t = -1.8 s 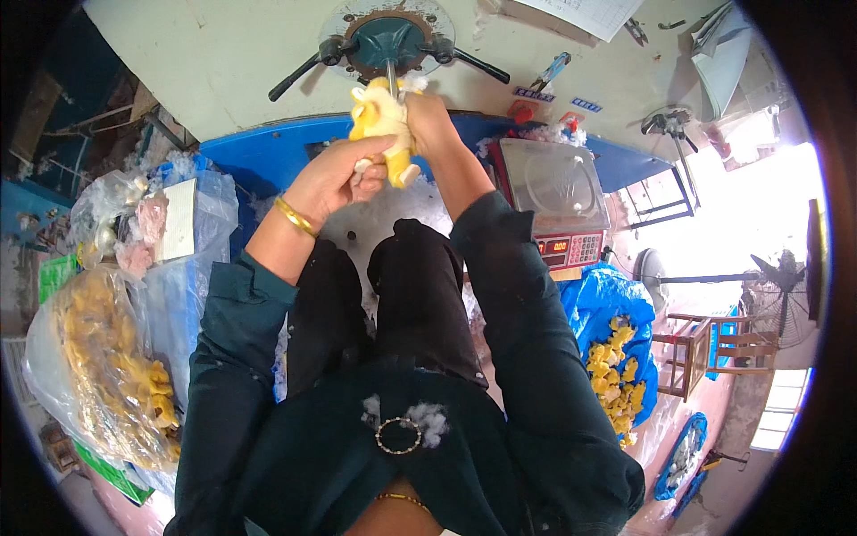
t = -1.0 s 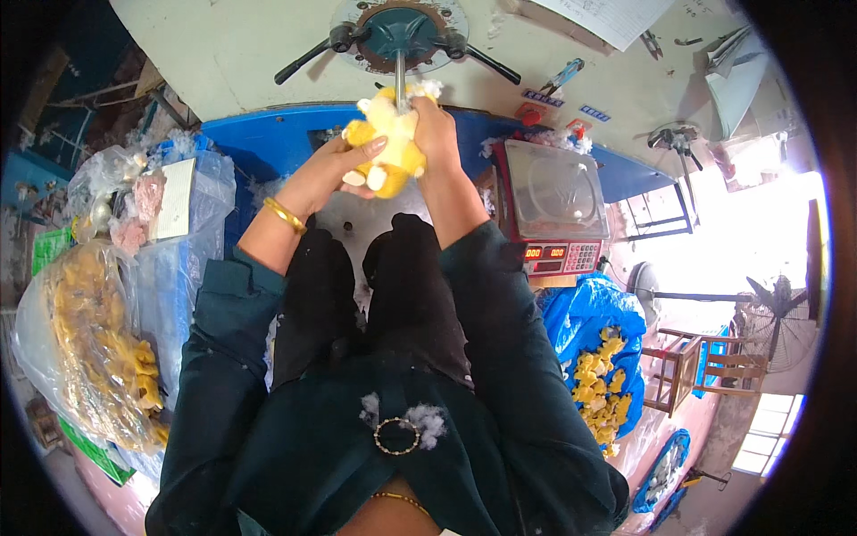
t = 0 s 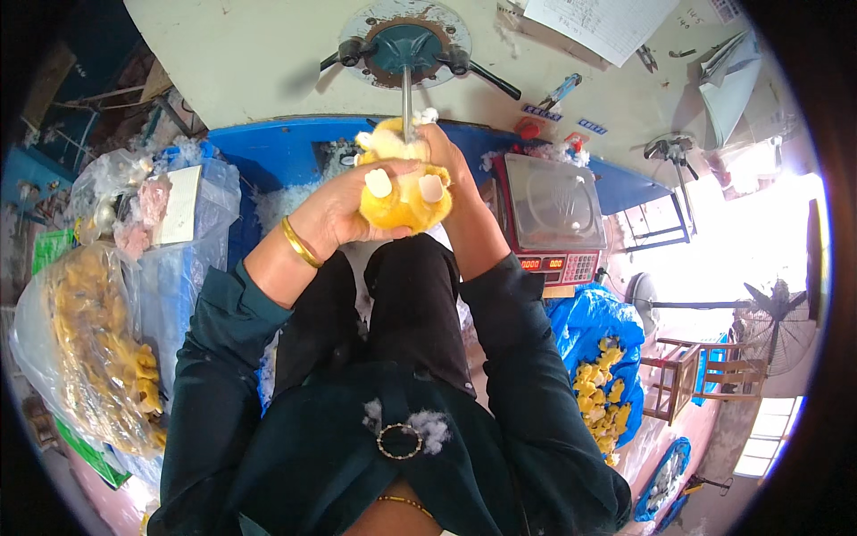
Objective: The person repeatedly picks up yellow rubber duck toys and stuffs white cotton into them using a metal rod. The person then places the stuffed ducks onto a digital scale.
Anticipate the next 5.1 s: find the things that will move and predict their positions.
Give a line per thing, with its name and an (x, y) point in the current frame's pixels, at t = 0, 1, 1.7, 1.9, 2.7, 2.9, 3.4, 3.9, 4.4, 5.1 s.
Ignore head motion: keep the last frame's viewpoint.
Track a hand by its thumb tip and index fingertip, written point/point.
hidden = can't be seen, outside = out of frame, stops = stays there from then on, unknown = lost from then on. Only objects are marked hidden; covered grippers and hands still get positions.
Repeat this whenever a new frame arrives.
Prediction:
yellow plush duck toy: (402, 181) (534, 210) (468, 233) (460, 245) (441, 273) (441, 270) (431, 222) (414, 246) (396, 215) (408, 199)
left hand: (408, 153)/(424, 167) (356, 218)/(377, 242) (334, 272)/(349, 279) (332, 271)/(344, 276) (262, 255)/(258, 259) (263, 252)/(259, 258) (327, 227)/(326, 217) (421, 264)/(413, 206) (391, 204)/(384, 180) (411, 226)/(400, 167)
right hand: (400, 127)/(384, 133) (556, 201)/(551, 214) (529, 236)/(528, 222) (521, 224)/(523, 222) (447, 273)/(453, 274) (445, 269)/(449, 272) (441, 223)/(455, 208) (417, 230)/(415, 213) (398, 182)/(417, 168) (426, 178)/(436, 166)

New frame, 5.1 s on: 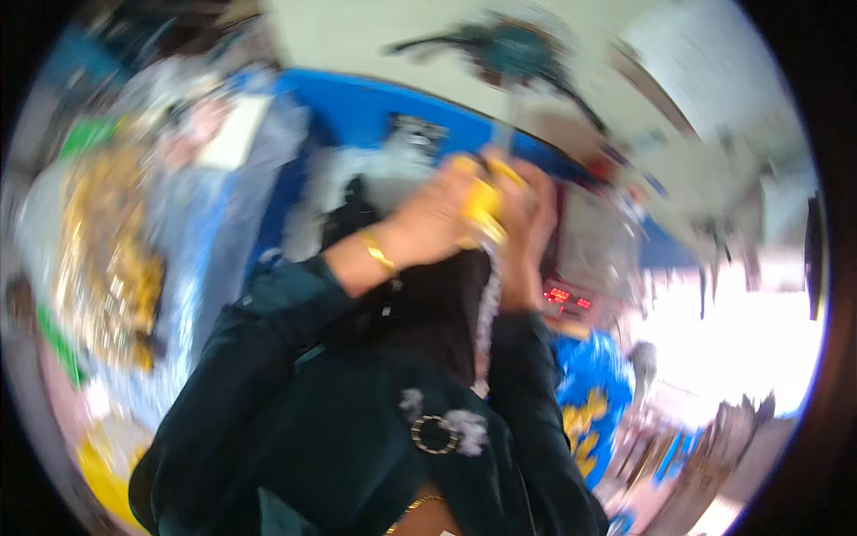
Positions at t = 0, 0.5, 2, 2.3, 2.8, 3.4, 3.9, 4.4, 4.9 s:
yellow plush duck toy: hidden hidden (454, 258) (503, 176) (490, 160) (481, 179) (490, 209) (495, 185) (488, 176)
left hand: (479, 225)/(488, 165) (168, 255)/(148, 257) (444, 260)/(449, 246) (474, 166)/(487, 156) (497, 141)/(480, 135) (515, 131)/(493, 131) (509, 167)/(488, 164) (512, 162)/(482, 160) (514, 163)/(477, 174)
right hand: (508, 185)/(520, 177) (618, 355)/(629, 362) (479, 248)/(492, 238) (524, 193)/(536, 191) (483, 181)/(500, 182) (494, 185)/(512, 197) (494, 202)/(510, 202) (477, 213)/(501, 220) (513, 168)/(498, 180)

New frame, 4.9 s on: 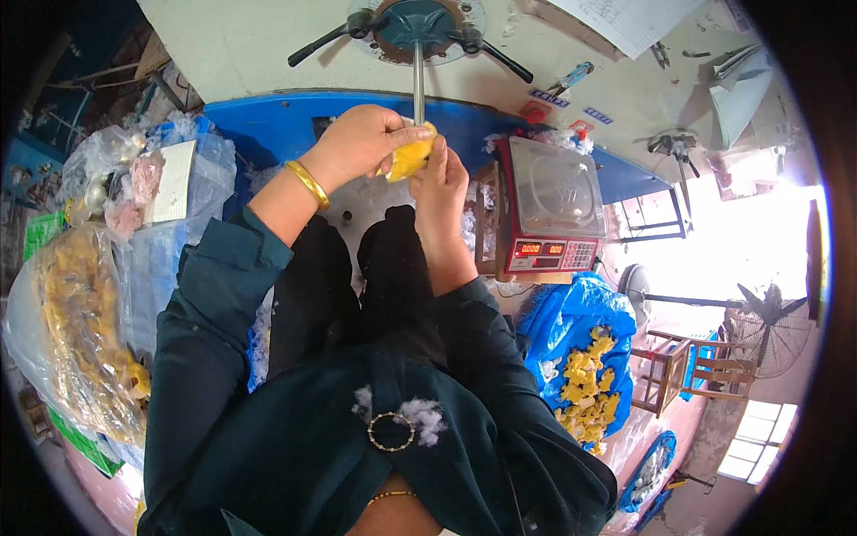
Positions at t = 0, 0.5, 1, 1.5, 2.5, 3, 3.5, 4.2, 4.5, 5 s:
yellow plush duck toy: (411, 155) (418, 126) (401, 152) (400, 206) (399, 135) (401, 110) (406, 136) (401, 119) (394, 129) (390, 143)
left hand: (432, 135)/(400, 157) (428, 175)/(409, 141) (393, 180)/(379, 158) (400, 216)/(382, 184) (400, 173)/(391, 164) (404, 151)/(403, 136) (423, 171)/(418, 169) (408, 141)/(408, 148) (404, 125)/(402, 139) (386, 135)/(386, 149)
right hand: (434, 139)/(423, 156) (425, 83)/(408, 90) (453, 126)/(425, 130) (427, 171)/(416, 164) (395, 113)/(385, 104) (401, 80)/(391, 77) (412, 103)/(401, 98) (419, 84)/(404, 91) (416, 85)/(404, 89) (424, 101)/(404, 103)

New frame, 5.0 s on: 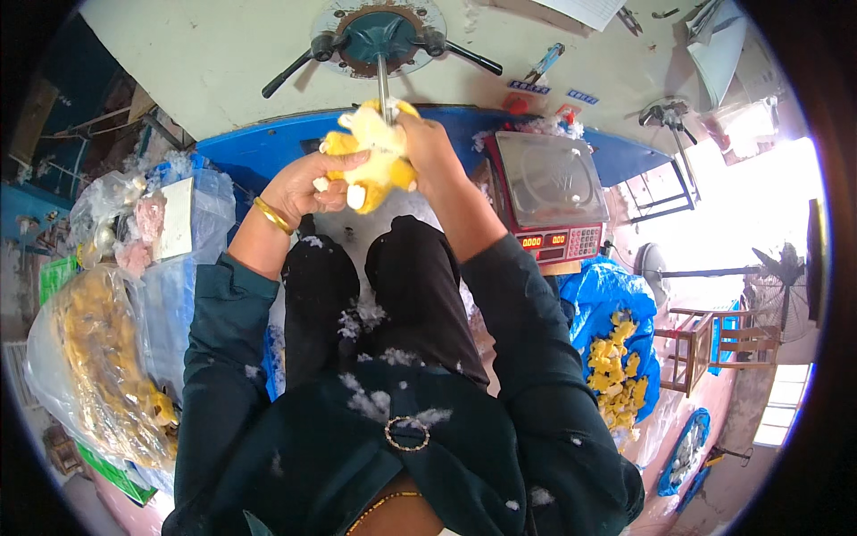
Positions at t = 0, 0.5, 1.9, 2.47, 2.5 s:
yellow plush duck toy: (371, 157) (371, 154) (390, 169) (381, 191) (381, 199)
left hand: (364, 150)/(368, 163) (354, 143)/(370, 152) (397, 138)/(415, 146) (391, 161)/(407, 167) (391, 172)/(406, 177)
right hand: (398, 110)/(381, 116) (402, 110)/(383, 110) (377, 120)/(368, 130) (373, 149)/(374, 145) (385, 154)/(384, 149)

